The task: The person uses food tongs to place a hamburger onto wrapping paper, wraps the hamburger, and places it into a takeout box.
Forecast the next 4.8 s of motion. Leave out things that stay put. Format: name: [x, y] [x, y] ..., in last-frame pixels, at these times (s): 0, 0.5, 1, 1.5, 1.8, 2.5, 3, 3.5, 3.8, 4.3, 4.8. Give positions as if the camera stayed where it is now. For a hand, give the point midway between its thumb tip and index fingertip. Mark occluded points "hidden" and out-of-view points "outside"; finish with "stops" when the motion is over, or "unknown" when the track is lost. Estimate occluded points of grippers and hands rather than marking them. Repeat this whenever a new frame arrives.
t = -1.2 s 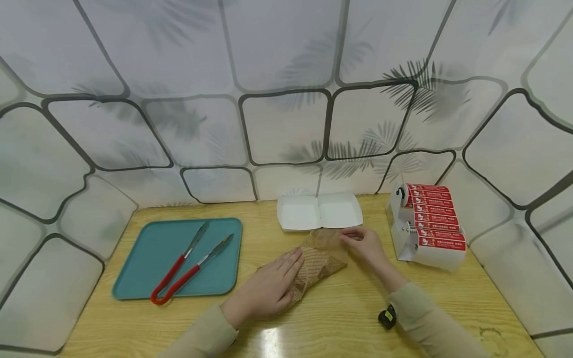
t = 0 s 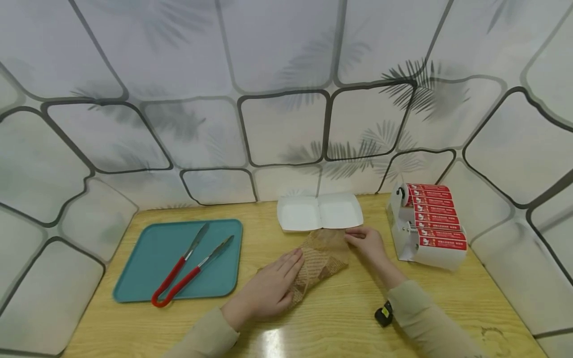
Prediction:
hamburger in brown wrapping paper: [312, 264] [313, 263] [313, 263] [313, 263] [313, 263] [311, 266] [309, 269] [306, 273] [302, 275] [297, 278] [295, 282]
right hand: [344, 234] [341, 232] [336, 231] [332, 225] [329, 226] [318, 230] [308, 239] [302, 247] [300, 251] [297, 258] [295, 261]

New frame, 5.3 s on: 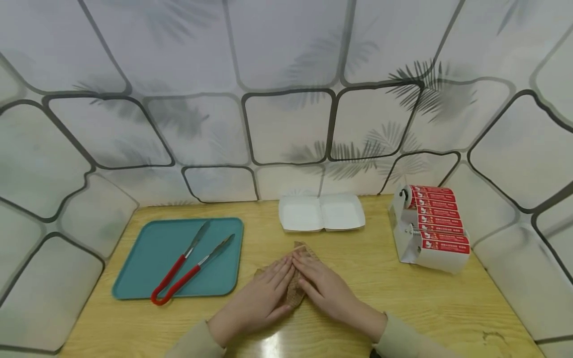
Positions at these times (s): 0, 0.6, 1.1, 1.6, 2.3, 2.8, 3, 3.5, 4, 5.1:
hamburger in brown wrapping paper: [295, 284] [300, 281] [305, 274] [302, 272] [297, 271] [298, 270] [299, 270] [304, 267] [304, 264] [310, 264]
left hand: [294, 284] [297, 279] [303, 272] [288, 293] [270, 290] [270, 278] [274, 272] [288, 259] [304, 246] [309, 244]
right hand: [296, 269] [301, 271] [309, 271] stops

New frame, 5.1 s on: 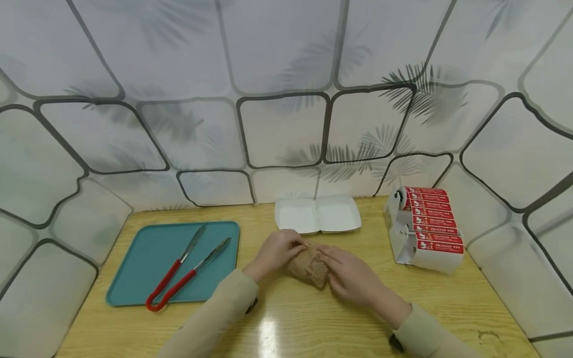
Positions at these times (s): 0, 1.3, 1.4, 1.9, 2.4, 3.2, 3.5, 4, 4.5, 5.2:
hamburger in brown wrapping paper: [307, 266] [305, 267] [305, 267] [306, 266] [310, 263] [312, 267] [313, 268] [318, 266] stops
red sticker label: [441, 247] [441, 247] [441, 247] [441, 247] [441, 247] [441, 247] [441, 247] [441, 247] [441, 247] [428, 243]
left hand: [306, 247] [307, 247] [307, 246] [304, 249] [305, 266] [307, 265] [306, 265] [310, 273] [311, 275] unknown
right hand: [322, 263] [315, 279] [315, 280] [315, 279] [316, 280] [320, 277] [321, 276] [336, 263] [377, 243] [416, 239]

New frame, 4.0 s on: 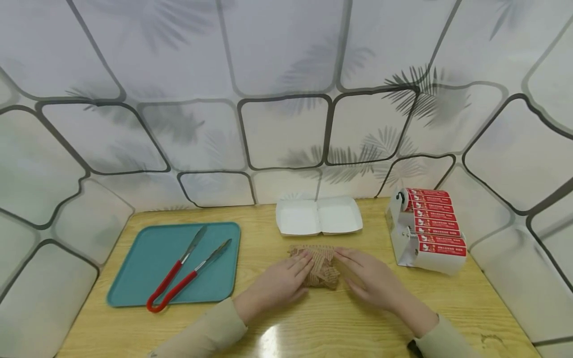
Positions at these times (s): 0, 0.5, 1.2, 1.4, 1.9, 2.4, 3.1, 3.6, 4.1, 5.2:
red sticker label: [442, 250] [442, 250] [431, 245] [431, 245] [428, 244] [428, 244] [428, 242] [430, 240] [441, 238] [378, 230]
right hand: [337, 265] [378, 246] [418, 241] [420, 242] [422, 242] [423, 240] [423, 240] [427, 239] [440, 235] [375, 229]

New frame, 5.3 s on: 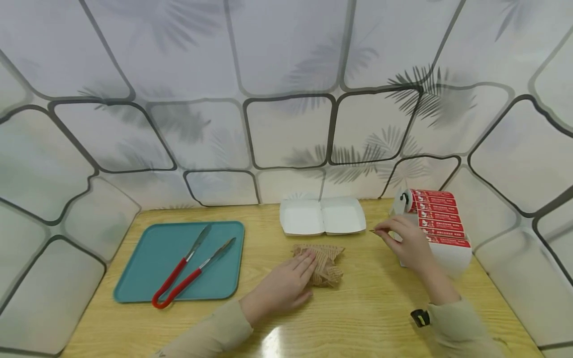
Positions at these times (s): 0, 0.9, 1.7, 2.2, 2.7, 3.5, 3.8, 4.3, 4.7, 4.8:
red sticker label: [376, 232] [324, 238] [310, 246] [305, 247] [304, 249] [308, 249] stops
right hand: [372, 230] [322, 236] [305, 241] [300, 243] [298, 246] [309, 242] [314, 247] [317, 251] [319, 257] [320, 259]

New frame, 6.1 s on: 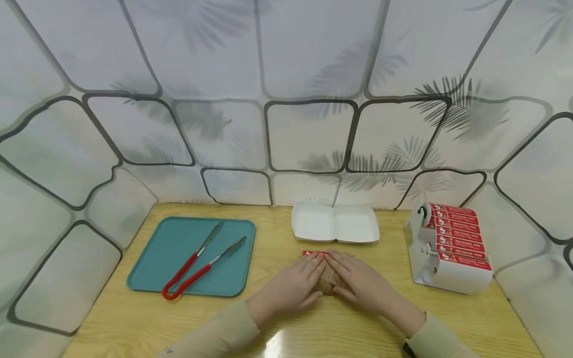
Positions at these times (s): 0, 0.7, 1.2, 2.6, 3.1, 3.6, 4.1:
right hand: [329, 271] [330, 271] [338, 269] [333, 261] [354, 224] [370, 216] [349, 224]

